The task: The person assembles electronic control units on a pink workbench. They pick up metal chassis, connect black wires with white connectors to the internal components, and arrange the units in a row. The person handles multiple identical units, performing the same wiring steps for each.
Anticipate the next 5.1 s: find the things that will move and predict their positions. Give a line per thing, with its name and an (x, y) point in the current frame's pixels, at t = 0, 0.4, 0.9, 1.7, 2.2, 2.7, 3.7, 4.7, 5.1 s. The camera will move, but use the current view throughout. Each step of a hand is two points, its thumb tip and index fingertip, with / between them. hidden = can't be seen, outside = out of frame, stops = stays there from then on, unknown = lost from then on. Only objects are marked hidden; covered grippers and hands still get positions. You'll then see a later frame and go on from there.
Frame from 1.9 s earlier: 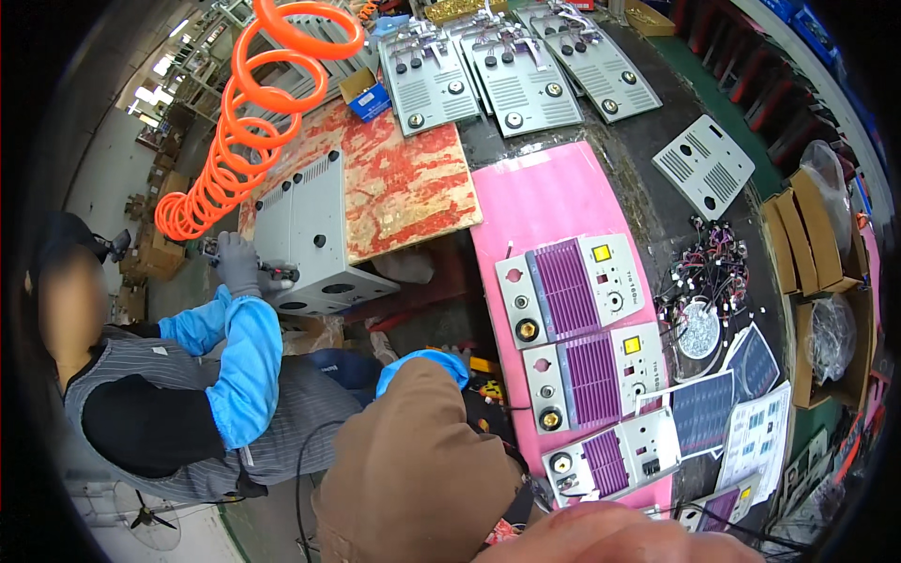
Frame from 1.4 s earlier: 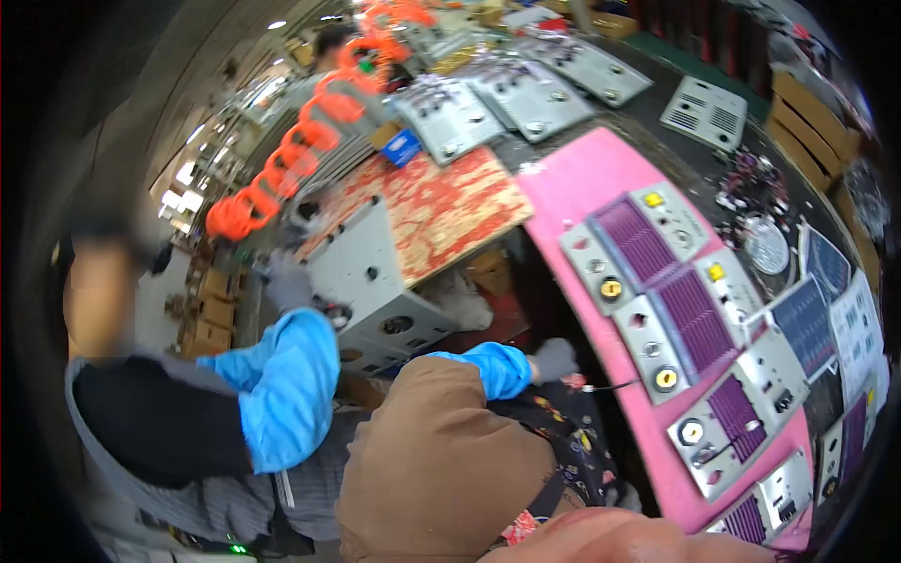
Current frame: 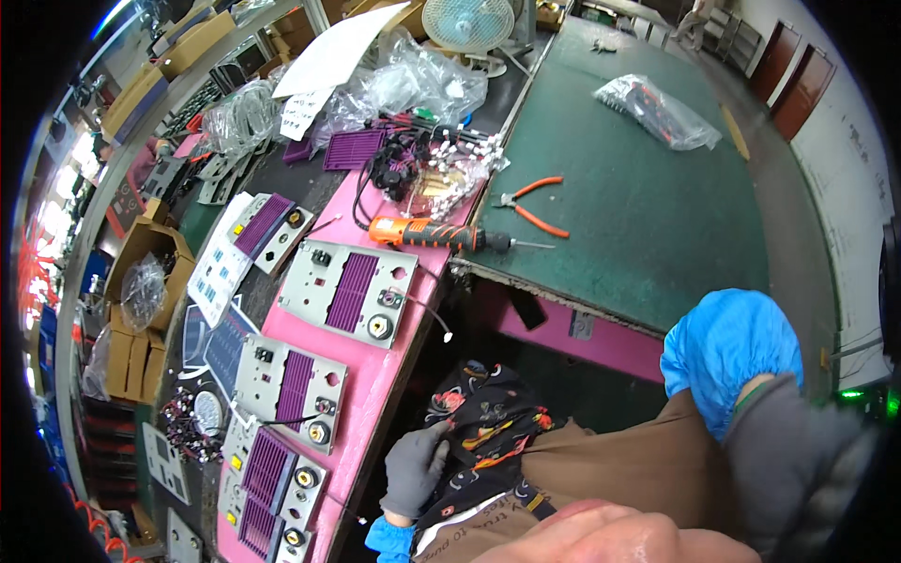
clear plastic bag of wires: (657, 113) (657, 113) (647, 104) (598, 139) (568, 150) stops
grey metal panel with purple grille: (270, 472) (270, 472) (270, 472) (270, 472) (270, 472) (270, 472) (270, 472) (268, 476) (243, 505)
grey metal panel with purple grille: (291, 390) (291, 390) (291, 390) (291, 390) (291, 390) (291, 390) (291, 390) (297, 390) (264, 417)
left hand: (447, 445)/(447, 425) (443, 451)/(439, 436) (447, 452)/(442, 439) (436, 448)/(433, 435) (429, 467)/(423, 449) (374, 510)/(359, 496) outside (255, 492)/(248, 496) (229, 502)/(231, 485)
right hand: (719, 553)/(720, 536) (597, 167)/(597, 148) (656, 136)/(673, 115) (546, 144)/(550, 130) (396, 207)/(383, 191) outside (329, 474)/(311, 476) (301, 351)/(306, 324) (276, 377)/(277, 371)

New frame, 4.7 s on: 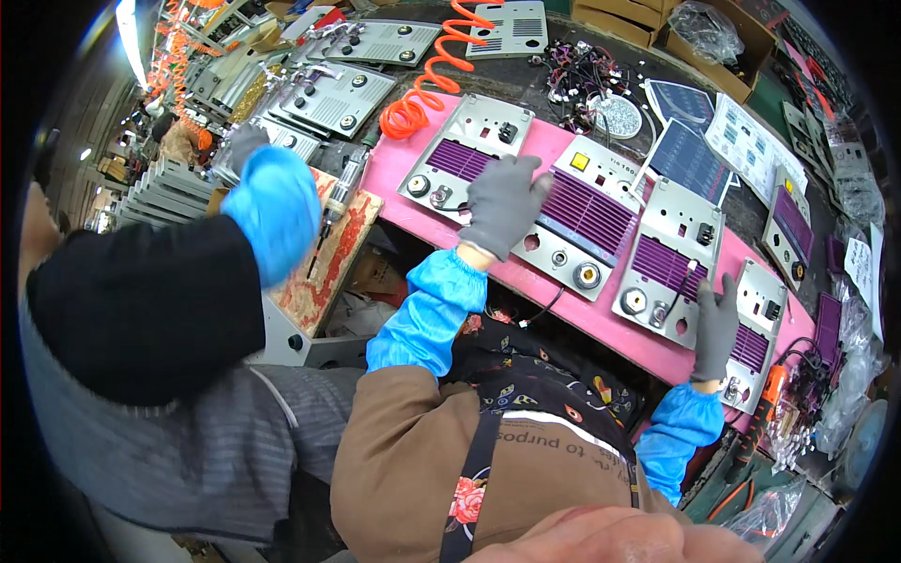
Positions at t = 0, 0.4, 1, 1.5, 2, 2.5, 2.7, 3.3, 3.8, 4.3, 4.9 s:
grey metal panel with purple grille: (580, 215) (562, 197) (551, 212) (580, 207) stops
grey metal panel with purple grille: (669, 263) (680, 269) (671, 293) (639, 280) (628, 270) (604, 260) (606, 250) stops
bundle of black wires with white connectors: (811, 401) (811, 401) (811, 401) (811, 401) (811, 401) (811, 401) (811, 401) (817, 403) (840, 446) (823, 504) (742, 301)
left hand: (545, 180)/(532, 164) (550, 162)/(563, 159) (603, 237)/(594, 217) (640, 265)/(651, 230) (649, 318)/(665, 270) (628, 277)/(652, 236) (634, 297)/(667, 260) (663, 361)/(702, 343) (714, 307)/(753, 279) (767, 372)/(795, 355) (773, 309)/(752, 325)
right hand: (707, 281)/(721, 277) (714, 286)/(712, 279) (713, 324)/(703, 309) (699, 322)/(730, 306) (764, 356)/(770, 357) (732, 385)/(731, 389) (708, 473)/(719, 455) (801, 428)/(808, 430) (822, 483)/(838, 473) (795, 535)/(806, 518) (762, 472)/(772, 469)

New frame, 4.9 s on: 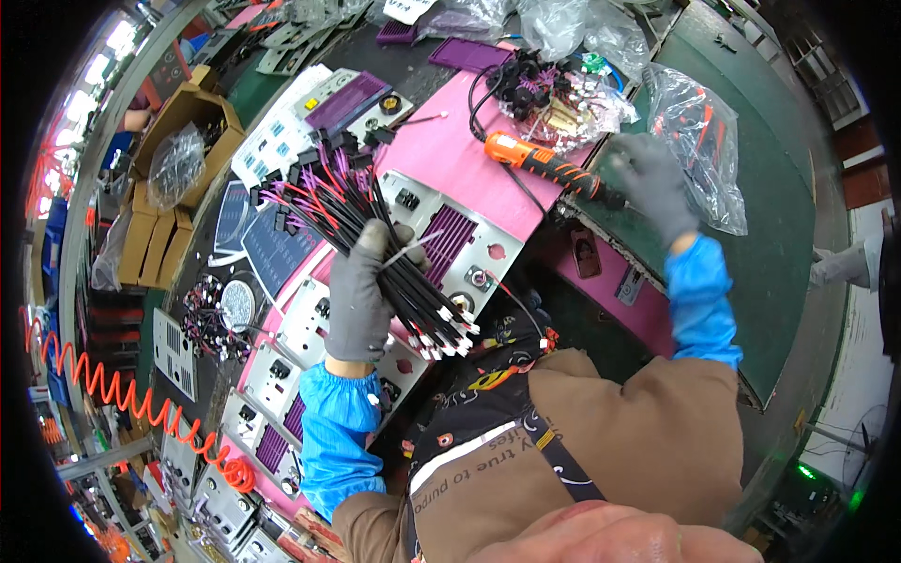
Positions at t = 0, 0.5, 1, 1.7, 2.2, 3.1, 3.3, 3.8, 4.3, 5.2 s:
bundle of black wires with white connectors: (373, 246) (371, 269) (365, 247) (330, 268) (318, 264) (314, 282) (317, 279) (393, 131) (447, 127) (427, 142)
orange-handled cutting pliers: (647, 184) (653, 191) (577, 323) (435, 272) (402, 267) (389, 261) (409, 235) (633, 146) hidden hidden
left hand: (367, 224)/(399, 232) (324, 237)/(369, 228) (386, 257)/(385, 221) (371, 292)/(353, 220) (383, 271)/(340, 226) (370, 266)/(366, 243) (360, 270)/(365, 237) (430, 117)/(440, 124) (432, 139)/(422, 122) (358, 253)/(344, 236)
right hand: (619, 161)/(619, 143) (637, 164)/(638, 149) (599, 284)/(571, 282) (485, 277)/(434, 221) (464, 249)/(412, 219) (428, 250)/(383, 226) (454, 243)/(402, 202) (640, 163)/(645, 122) (607, 149)/(607, 115) (464, 50)/(470, 18)

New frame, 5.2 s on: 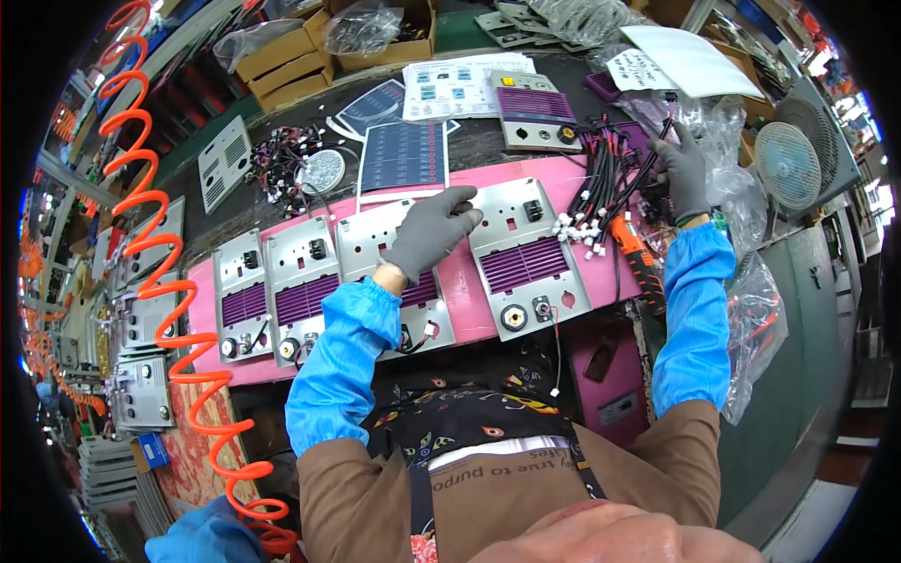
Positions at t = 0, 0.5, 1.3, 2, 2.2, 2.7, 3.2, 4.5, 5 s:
grey metal panel with purple grille: (536, 110) (536, 110) (536, 110) (536, 110) (530, 108) (554, 90) (589, 104) (587, 112) (587, 112)
single black wire with connectors: (648, 162) (645, 163) (679, 124) (613, 161) (609, 157) (614, 160) hidden (640, 200) (597, 238)
left hand: (475, 214)/(469, 193) (472, 214)/(467, 188) (481, 233)/(487, 219) (514, 156)/(506, 134) (512, 128)/(496, 128) (562, 95)/(566, 100) (618, 151)/(616, 132) (514, 208)/(514, 184) (489, 218)/(484, 215)
right hand: (655, 144)/(672, 124) (651, 141)/(669, 119) (696, 92)/(678, 96) (608, 162)/(619, 172) (605, 161)/(612, 171) (609, 163)/(615, 175) (610, 162)/(615, 173) (652, 157)/(644, 159) (600, 201)/(592, 206)

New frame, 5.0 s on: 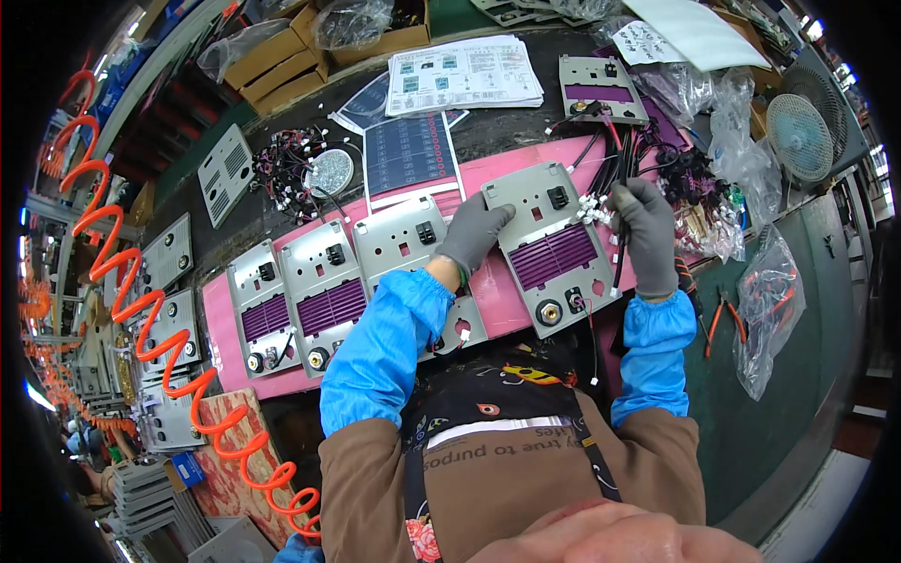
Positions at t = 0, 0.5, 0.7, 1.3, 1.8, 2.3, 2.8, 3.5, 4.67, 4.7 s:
grey metal panel with purple grille: (550, 252) (543, 221) (549, 226) (577, 273) (544, 340) (536, 353) stops
single black wire with connectors: (622, 225) (687, 218) (651, 235) (649, 159) (603, 173) (561, 169) (535, 165) (525, 157) (534, 144) (534, 144)
left hand: (509, 208)/(502, 204) (494, 172)/(495, 166) (519, 196)/(512, 181) (534, 294)/(544, 265) (503, 393)/(523, 366) (523, 170)/(531, 162) (521, 114)/(526, 124) (487, 91)/(503, 102) (497, 92)/(508, 93) (497, 90)/(507, 89)
right hand: (623, 187)/(615, 192) (695, 202)/(684, 199) (668, 193)/(651, 187) (655, 156)/(637, 150) (625, 151)/(600, 148) (573, 173)/(543, 182) (571, 228)/(547, 225) (561, 255)/(549, 233) (582, 240)/(578, 228) (584, 240)/(581, 227)

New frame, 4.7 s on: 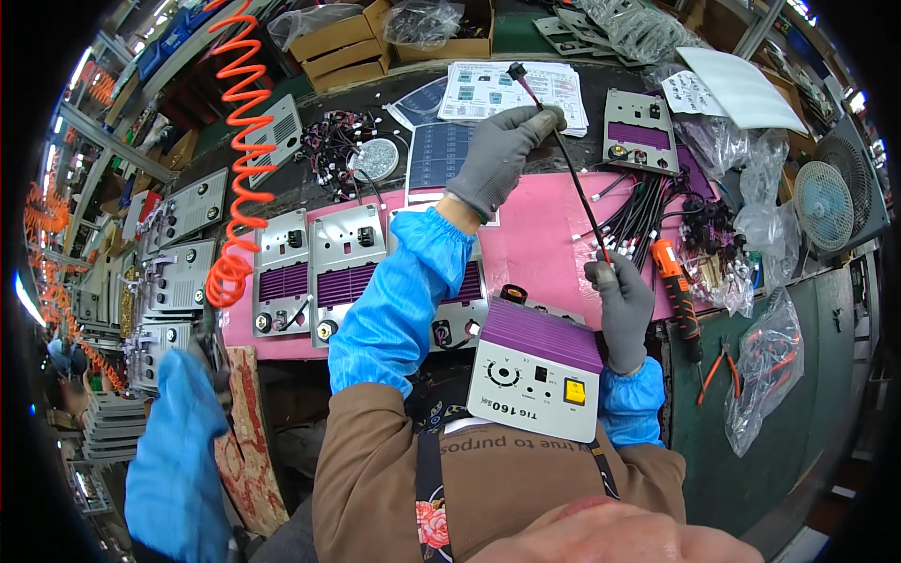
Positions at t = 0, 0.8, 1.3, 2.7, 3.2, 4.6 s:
single black wire with connectors: (572, 169) (568, 174) (558, 190) (579, 180) (576, 179) (567, 189)
left hand: (547, 113)/(556, 114) (496, 109)/(509, 97) (481, 116)/(496, 104) (495, 159)/(502, 143) stops
right hand: (601, 266)/(601, 255) (621, 269)/(635, 247) (606, 288)/(588, 269) (606, 267)/(595, 246) (604, 271)/(591, 251) (591, 279)/(577, 259)

